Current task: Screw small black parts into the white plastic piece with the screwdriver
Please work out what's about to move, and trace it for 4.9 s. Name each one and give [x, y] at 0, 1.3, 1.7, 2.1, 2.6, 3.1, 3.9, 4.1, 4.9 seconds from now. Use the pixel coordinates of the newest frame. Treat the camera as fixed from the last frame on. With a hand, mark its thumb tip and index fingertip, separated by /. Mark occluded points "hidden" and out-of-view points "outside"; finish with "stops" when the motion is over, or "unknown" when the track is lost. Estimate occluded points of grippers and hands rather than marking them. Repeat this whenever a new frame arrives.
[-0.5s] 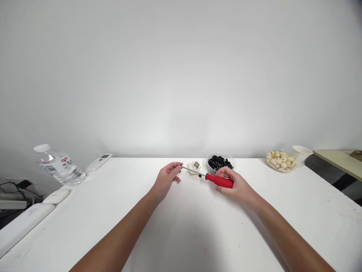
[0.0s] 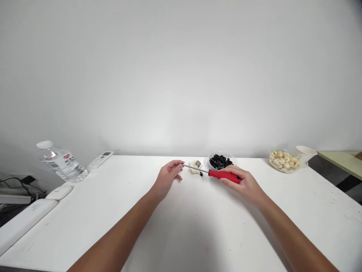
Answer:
red-handled screwdriver: [214, 174] [213, 174] [212, 173] [211, 172] [211, 171] [213, 170] [214, 175] [213, 175] [222, 177]
right hand: [222, 179]/[220, 177] [226, 171]/[235, 184] [226, 173]/[230, 187] [224, 180]/[226, 178] [222, 180]/[225, 173] [225, 174]/[226, 173] [226, 170]/[235, 186] [223, 172]/[232, 187] [227, 183]/[224, 185]

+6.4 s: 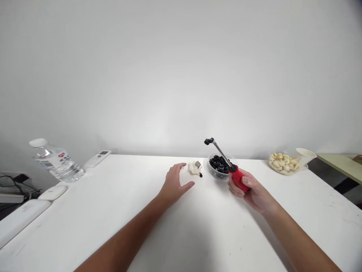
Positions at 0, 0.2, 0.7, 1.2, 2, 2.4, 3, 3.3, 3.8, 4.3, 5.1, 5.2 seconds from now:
red-handled screwdriver: [233, 169] [231, 171] [224, 164] [220, 161] [234, 153] [235, 153] [233, 158] [229, 161] [227, 159] [225, 158] [224, 163] [224, 162]
white plastic piece with metal center: [195, 168] [195, 168] [204, 172] [211, 182] [206, 185] [207, 188] [182, 168] [184, 169] [184, 171] [182, 170] stops
small black part: [209, 141] [203, 142] [191, 138] [186, 147] [204, 137] [205, 137] [201, 149] [195, 155] [194, 150] [195, 140] [206, 183] [206, 183]
left hand: [193, 183]/[187, 166] [198, 181]/[190, 161] [202, 182]/[198, 166] [204, 192]/[212, 173] [205, 191]/[208, 177] [208, 198]/[216, 182] [181, 164]/[184, 163] [182, 163]/[185, 162] [185, 167]/[189, 164] [183, 164]/[188, 166] stops
right hand: [239, 177]/[229, 181] [240, 173]/[229, 181] [236, 177]/[230, 172] [237, 166]/[229, 168] [250, 160]/[241, 158] [251, 159]/[242, 158] [250, 161]/[240, 161] [245, 162]/[239, 164] [243, 163]/[237, 161] [240, 167]/[234, 161] [233, 172]/[227, 167] [233, 173]/[227, 166]

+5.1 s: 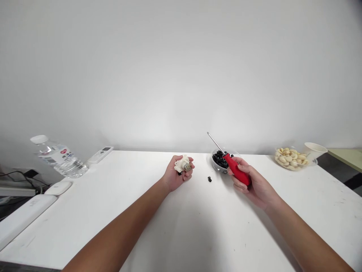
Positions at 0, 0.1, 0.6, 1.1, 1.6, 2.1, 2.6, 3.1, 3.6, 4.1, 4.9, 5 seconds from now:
red-handled screwdriver: [228, 158] [228, 157] [249, 161] [241, 172] [241, 173] [242, 175] [242, 175] [242, 175] [242, 174] [249, 171] stops
white plastic piece with metal center: [182, 165] [183, 164] [183, 165] [184, 164] [184, 164] [186, 165] [200, 182] [200, 182] [199, 181] [192, 171] [194, 178] [194, 177]
left hand: [183, 157]/[190, 160] [184, 157]/[191, 160] [184, 156]/[191, 160] [185, 156]/[193, 160] [185, 157]/[193, 161] [187, 157]/[194, 162] [207, 182]/[206, 180] [207, 181]/[206, 179] [206, 180]/[205, 179] [195, 163]/[198, 168] [196, 174]/[207, 174] [197, 173]/[207, 173]
right hand: [238, 168]/[232, 162] [238, 169]/[232, 161] [262, 163]/[259, 157] [249, 168]/[248, 168] [250, 167]/[249, 169] [251, 166]/[250, 170] [251, 166]/[251, 171] [251, 166]/[250, 171] [251, 166]/[250, 170] [264, 162]/[257, 165] stops

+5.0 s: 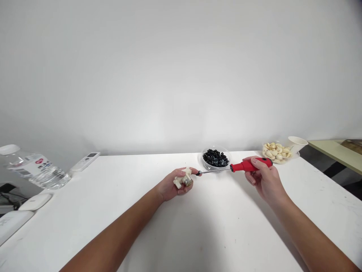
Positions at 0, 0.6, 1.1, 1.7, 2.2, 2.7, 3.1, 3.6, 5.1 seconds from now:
small black part: [199, 174] [197, 171] [197, 171] [197, 171] [198, 170] [198, 170] [198, 171] [200, 172] [192, 179]
left hand: [186, 175]/[197, 174] [189, 174]/[197, 171] [189, 171]/[198, 170] [189, 171]/[198, 171] [189, 171]/[197, 170] [190, 173]/[197, 170] [189, 173]/[197, 171] [189, 172]/[199, 171] [182, 178]/[190, 179]

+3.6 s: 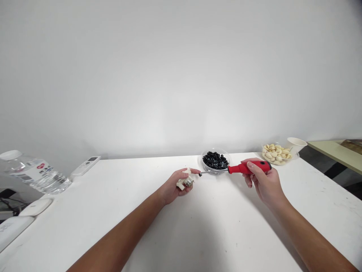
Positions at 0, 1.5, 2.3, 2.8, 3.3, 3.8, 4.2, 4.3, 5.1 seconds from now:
red-handled screwdriver: [234, 169] [237, 171] [227, 175] [228, 176] [227, 176] [228, 176] [229, 175] [229, 174] [228, 172]
white plastic piece with metal center: [186, 181] [181, 184] [176, 184] [177, 184] [178, 184] [180, 183] stops
small black part: [200, 175] [192, 182] [185, 182] [185, 183] [186, 183] [188, 182] [189, 181] stops
left hand: [189, 175]/[199, 173] [182, 181]/[190, 182] [176, 178]/[181, 180] [176, 178]/[182, 181] [177, 179]/[184, 181] [181, 178]/[188, 181] [182, 180]/[189, 181] [183, 180]/[189, 181] [186, 180]/[191, 180]
right hand: [248, 163]/[243, 164] [251, 161]/[243, 165] [242, 174]/[237, 169] [241, 175]/[237, 170] [241, 174]/[236, 170] [241, 173]/[238, 170] [241, 169]/[238, 171] [241, 169]/[238, 172] [239, 164]/[235, 174]

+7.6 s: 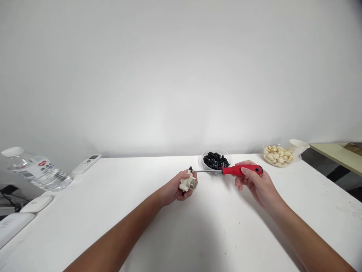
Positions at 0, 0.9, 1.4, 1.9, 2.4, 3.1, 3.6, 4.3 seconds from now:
red-handled screwdriver: [228, 171] [228, 171] [229, 172] [225, 171] [220, 174] [219, 176] [219, 175] [217, 174]
small black part: [191, 168] [190, 169] [191, 171] [188, 169] [186, 166] stops
left hand: [192, 175]/[195, 181] [189, 167]/[197, 178] [190, 168]/[194, 176] [188, 166]/[190, 174] [185, 165]/[188, 169] [184, 166]/[188, 171] [185, 166]/[189, 171] [183, 164]/[187, 169]
right hand: [241, 168]/[237, 168] [241, 167]/[237, 169] [242, 168]/[238, 168] [238, 171]/[234, 167] [232, 169]/[240, 185] [231, 173]/[236, 182] stops

